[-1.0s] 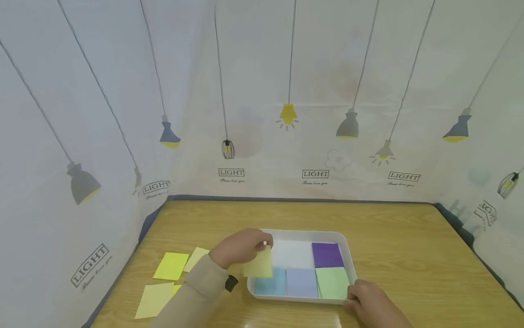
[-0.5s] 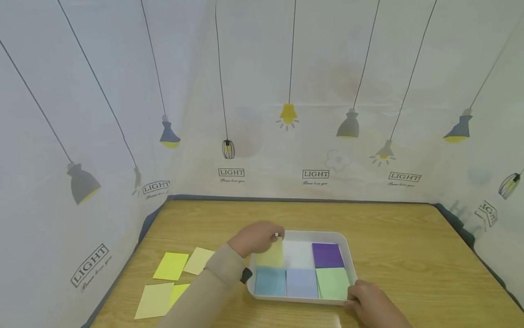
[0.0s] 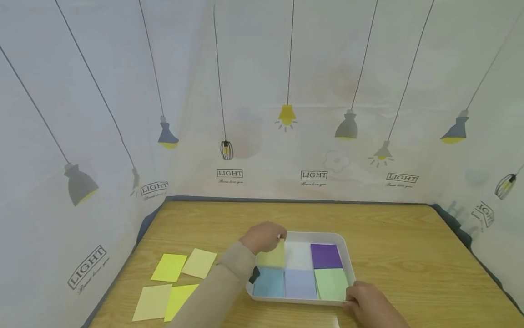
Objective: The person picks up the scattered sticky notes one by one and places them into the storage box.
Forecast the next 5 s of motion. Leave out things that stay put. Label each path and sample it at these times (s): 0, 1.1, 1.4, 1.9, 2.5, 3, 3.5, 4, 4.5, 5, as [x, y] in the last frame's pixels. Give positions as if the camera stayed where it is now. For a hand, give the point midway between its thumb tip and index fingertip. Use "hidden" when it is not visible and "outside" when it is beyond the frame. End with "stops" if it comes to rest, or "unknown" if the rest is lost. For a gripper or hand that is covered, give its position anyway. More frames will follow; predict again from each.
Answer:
left hand: [281, 236] [278, 240] [279, 240] [279, 242] [278, 242] [270, 239] [259, 238] [246, 242] [226, 248] [216, 252]

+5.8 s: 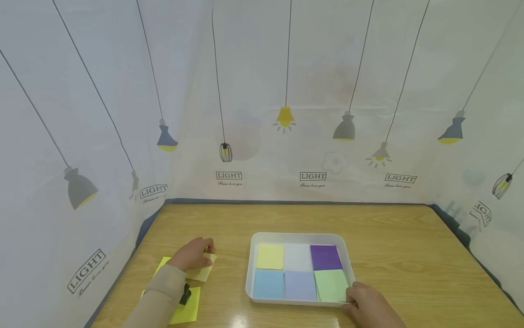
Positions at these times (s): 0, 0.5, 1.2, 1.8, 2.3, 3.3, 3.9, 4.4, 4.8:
pale yellow sticky note pad: [201, 268] [201, 265] [219, 254] [238, 250] [249, 250] [270, 255] stops
left hand: [214, 254] [216, 248] [232, 240] [248, 236] [258, 235] [278, 239] stops

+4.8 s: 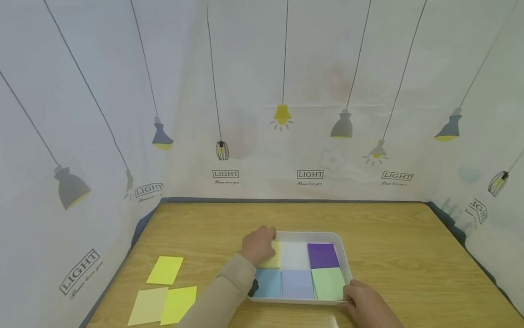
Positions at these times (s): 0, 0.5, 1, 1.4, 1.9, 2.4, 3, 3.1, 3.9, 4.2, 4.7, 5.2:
bright yellow sticky note pad: [178, 304] [178, 304] [178, 304] [178, 304] [178, 304] [178, 304] [178, 304] [178, 304] [176, 307] [181, 301] [202, 276] [228, 261]
left hand: [273, 241] [276, 239] [274, 241] [260, 246] [233, 256] [216, 263] [199, 275] [197, 280] [192, 285] [198, 278] [216, 257] [238, 244]

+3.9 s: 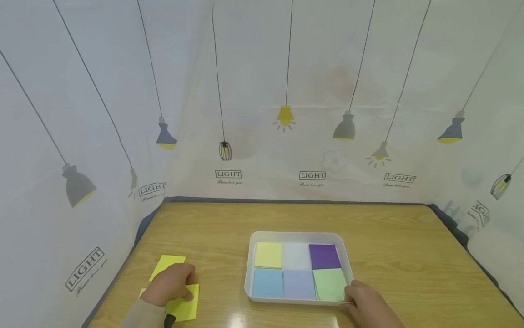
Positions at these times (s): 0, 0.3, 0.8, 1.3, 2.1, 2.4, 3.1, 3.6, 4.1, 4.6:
bright yellow sticky note pad: [182, 302] [187, 297] [209, 272] [233, 259] [281, 253] [291, 252] [296, 254] stops
left hand: [195, 284] [201, 277] [218, 256] [241, 243] [285, 237] [295, 239] [302, 243] stops

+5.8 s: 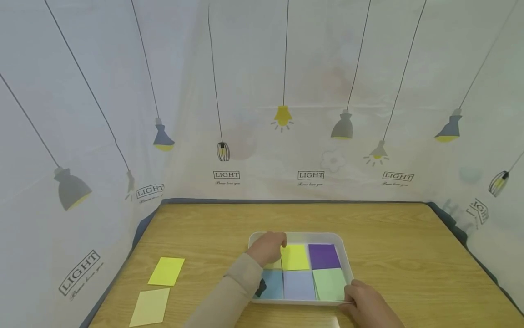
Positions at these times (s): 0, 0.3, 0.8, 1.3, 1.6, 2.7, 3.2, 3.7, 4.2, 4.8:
left hand: [280, 246] [282, 247] [278, 244] [267, 240] [254, 242] [221, 250] [192, 256] [186, 259] [185, 260] [183, 253]

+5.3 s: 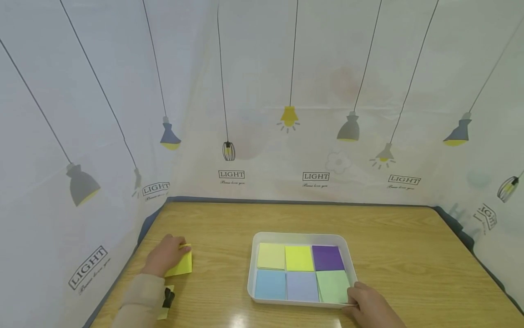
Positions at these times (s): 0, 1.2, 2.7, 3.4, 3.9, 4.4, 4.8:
bright yellow sticky note pad: [179, 261] [226, 246] [268, 245] [291, 250] [301, 257] stops
left hand: [193, 244] [235, 229] [275, 229] [296, 237] [306, 243] [306, 242] [303, 246]

